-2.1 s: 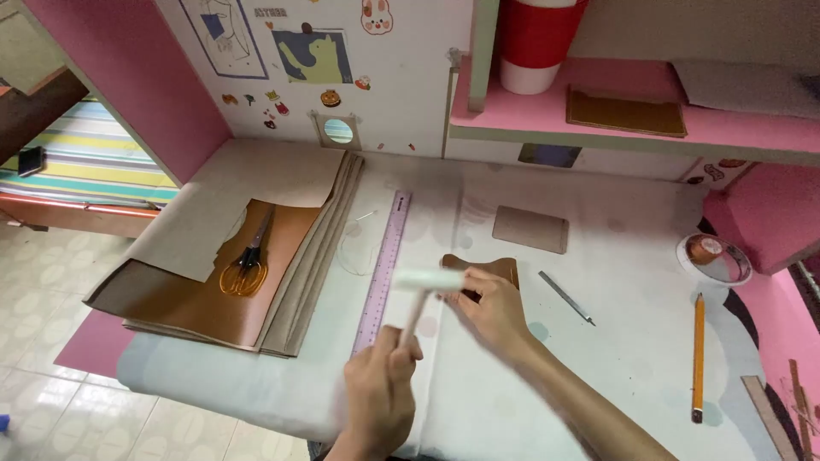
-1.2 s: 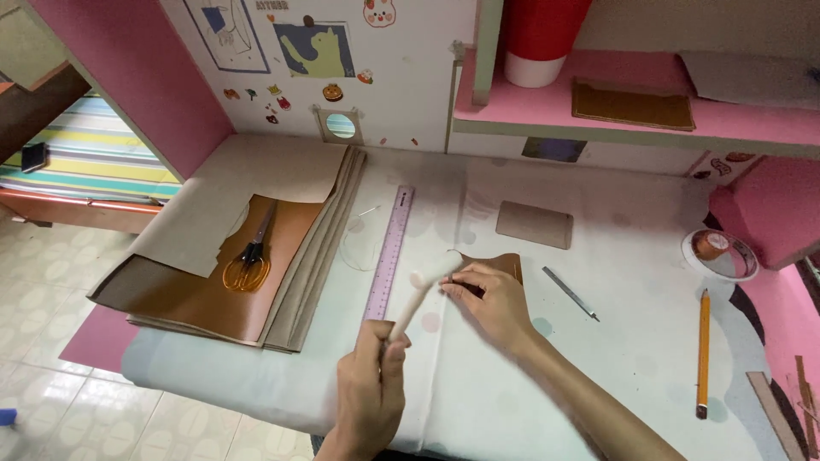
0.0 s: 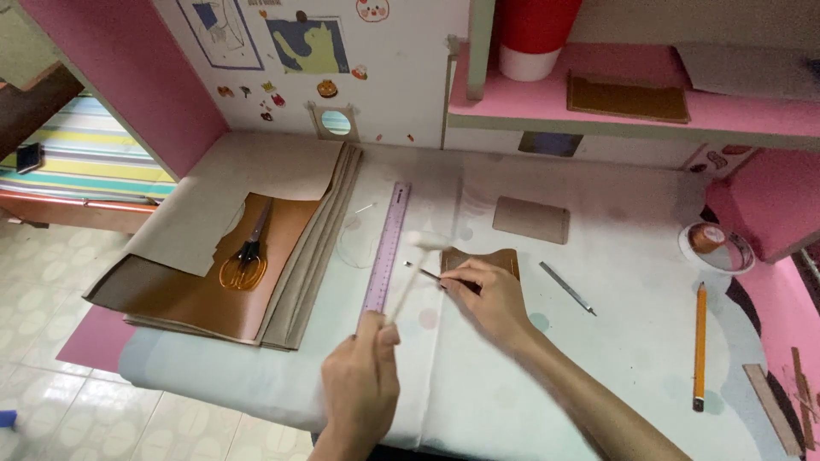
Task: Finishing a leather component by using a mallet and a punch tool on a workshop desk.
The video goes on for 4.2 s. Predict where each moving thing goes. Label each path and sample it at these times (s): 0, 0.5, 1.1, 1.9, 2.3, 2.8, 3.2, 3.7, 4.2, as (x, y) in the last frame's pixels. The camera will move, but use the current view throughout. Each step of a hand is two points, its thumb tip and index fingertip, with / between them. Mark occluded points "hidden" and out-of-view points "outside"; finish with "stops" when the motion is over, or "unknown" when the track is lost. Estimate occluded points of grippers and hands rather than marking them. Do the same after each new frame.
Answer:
small white mallet: (414, 269) (372, 265) (347, 296) (391, 259) (390, 254) (372, 300) (442, 279) (477, 242) (535, 244)
metal stitching punch: (427, 273) (421, 284) (427, 283) (443, 257) (444, 266) (446, 259) stops
left hand: (387, 333)/(390, 337) (394, 303)/(394, 310) (410, 277)/(411, 288) (400, 295)/(393, 282) (377, 273)/(379, 255) (353, 297)/(351, 298) (396, 284)/(405, 287) (443, 262)/(458, 255) (453, 272)/(458, 273)
right hand: (442, 281)/(438, 280) (455, 277)/(442, 273) (424, 292)/(425, 286) (445, 273)/(448, 275) (447, 279)/(450, 279) (450, 273)/(452, 280) (453, 275)/(454, 282) (459, 275)/(453, 263) (539, 234)/(518, 253)

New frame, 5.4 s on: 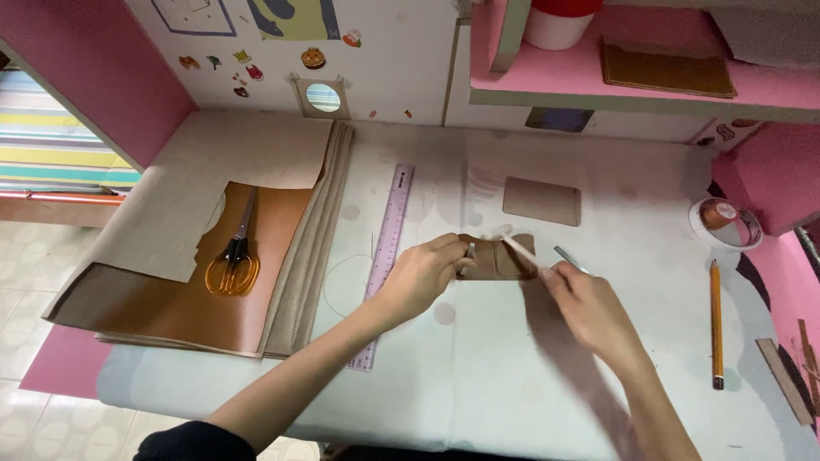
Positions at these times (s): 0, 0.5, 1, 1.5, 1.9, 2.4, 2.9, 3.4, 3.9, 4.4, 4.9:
small white mallet: (519, 250) (606, 192) (503, 266) (559, 223) (574, 218) (625, 242) (498, 260) (538, 216) (612, 207) (562, 210) (499, 259)
left hand: (469, 260)/(461, 269) (459, 258)/(452, 268) (448, 263)/(458, 270) (463, 261)/(447, 271) (452, 258)/(446, 272) (443, 264)/(450, 270) (446, 265)/(458, 270) (457, 264)/(450, 264) (457, 261)/(444, 271) (458, 261)/(446, 270) (463, 264)/(453, 265)
right hand: (550, 278)/(548, 289) (623, 279)/(606, 297) (544, 317)/(566, 336) (612, 302)/(602, 338) (620, 297)/(616, 325) (668, 306)/(628, 348) (549, 298)/(552, 335) (606, 279)/(603, 319) (666, 264)/(641, 330) (597, 301)/(583, 291) (556, 284)/(568, 332)

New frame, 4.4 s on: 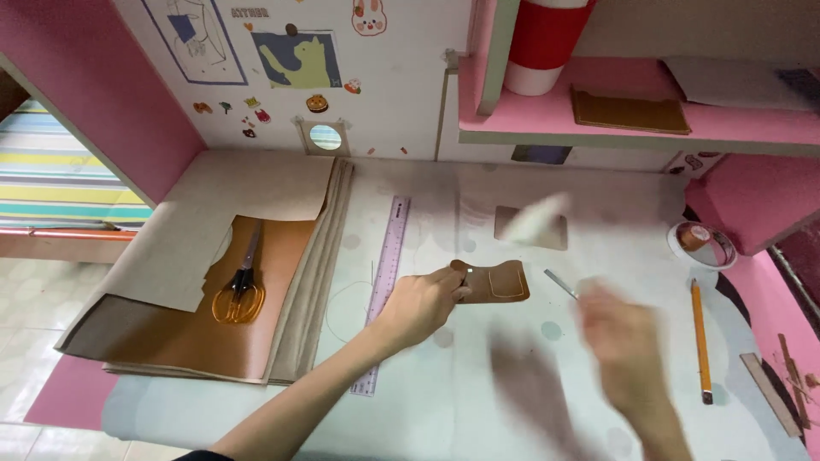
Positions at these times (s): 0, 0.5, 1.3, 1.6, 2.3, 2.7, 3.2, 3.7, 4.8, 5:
small white mallet: (548, 234) (494, 281) (488, 284) (520, 224) (461, 248) (460, 249) (458, 250) (460, 249) (481, 233) (509, 230)
metal stitching punch: (466, 275) (463, 281) (459, 284) (458, 272) (441, 266) (442, 266) (442, 265) (443, 265) (458, 278) (460, 282)
left hand: (455, 285)/(444, 294) (460, 288)/(450, 289) (462, 291)/(448, 292) (465, 285)/(454, 287) (446, 279)/(445, 284) (450, 277)/(450, 278) (449, 278)/(451, 280) (454, 278)/(450, 285) (461, 290)/(452, 293) (459, 292)/(458, 284)
right hand: (585, 318)/(572, 309) (547, 304)/(561, 349) (537, 311)/(543, 348) (512, 288)/(521, 296) (470, 298)/(495, 296) (474, 300)/(496, 300) (479, 299)/(496, 299) (476, 300)/(495, 301) (488, 269)/(498, 290) (538, 263)/(528, 300)

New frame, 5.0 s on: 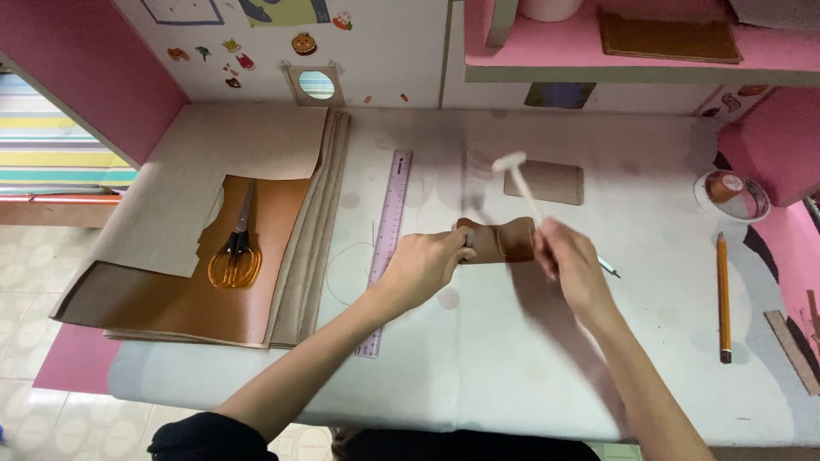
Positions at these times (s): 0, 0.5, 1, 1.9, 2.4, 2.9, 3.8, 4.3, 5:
small white mallet: (520, 183) (513, 231) (586, 189) (513, 228) (665, 211) (492, 246) (683, 178) (500, 244) (517, 224)
right hand: (552, 218)/(539, 259) (560, 269)/(555, 301) (617, 271)/(601, 285) (562, 285)/(566, 297) (638, 278)/(607, 299) (560, 283)/(563, 300) (646, 268)/(626, 324) (550, 298)/(554, 305) (566, 273)/(554, 308)

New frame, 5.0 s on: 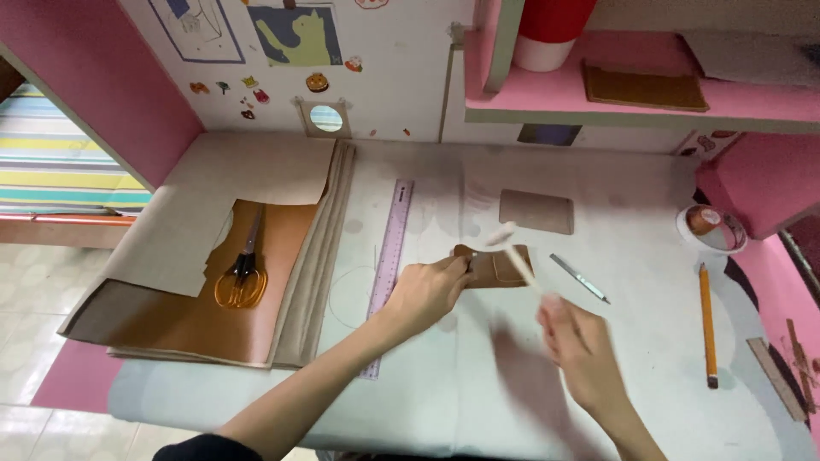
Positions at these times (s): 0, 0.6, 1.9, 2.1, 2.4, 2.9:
small white mallet: (514, 255) (565, 243) (691, 255) (503, 302) (508, 265) (623, 236)
right hand: (560, 302)/(549, 336) (581, 313)/(592, 357) (666, 344)/(649, 350) (546, 324)/(557, 342) (551, 313)/(554, 319) (616, 325)/(597, 332)

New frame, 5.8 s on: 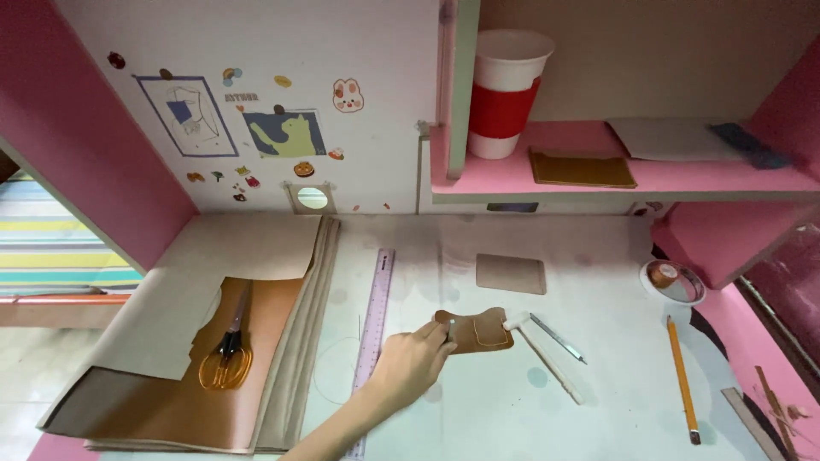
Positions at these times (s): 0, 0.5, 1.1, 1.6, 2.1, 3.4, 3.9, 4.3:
small white mallet: (536, 347) (536, 347) (536, 347) (536, 347) (522, 310) (469, 320) stops
metal stitching punch: (450, 329) (449, 328) (446, 331) (448, 329) (452, 336) (428, 322) stops
left hand: (449, 343)/(438, 347) (449, 342)/(440, 347) (448, 345)/(439, 349) (451, 342)/(441, 343) (449, 349)/(443, 350) (434, 325)/(438, 330) (436, 329)/(439, 333) (437, 333)/(438, 337)

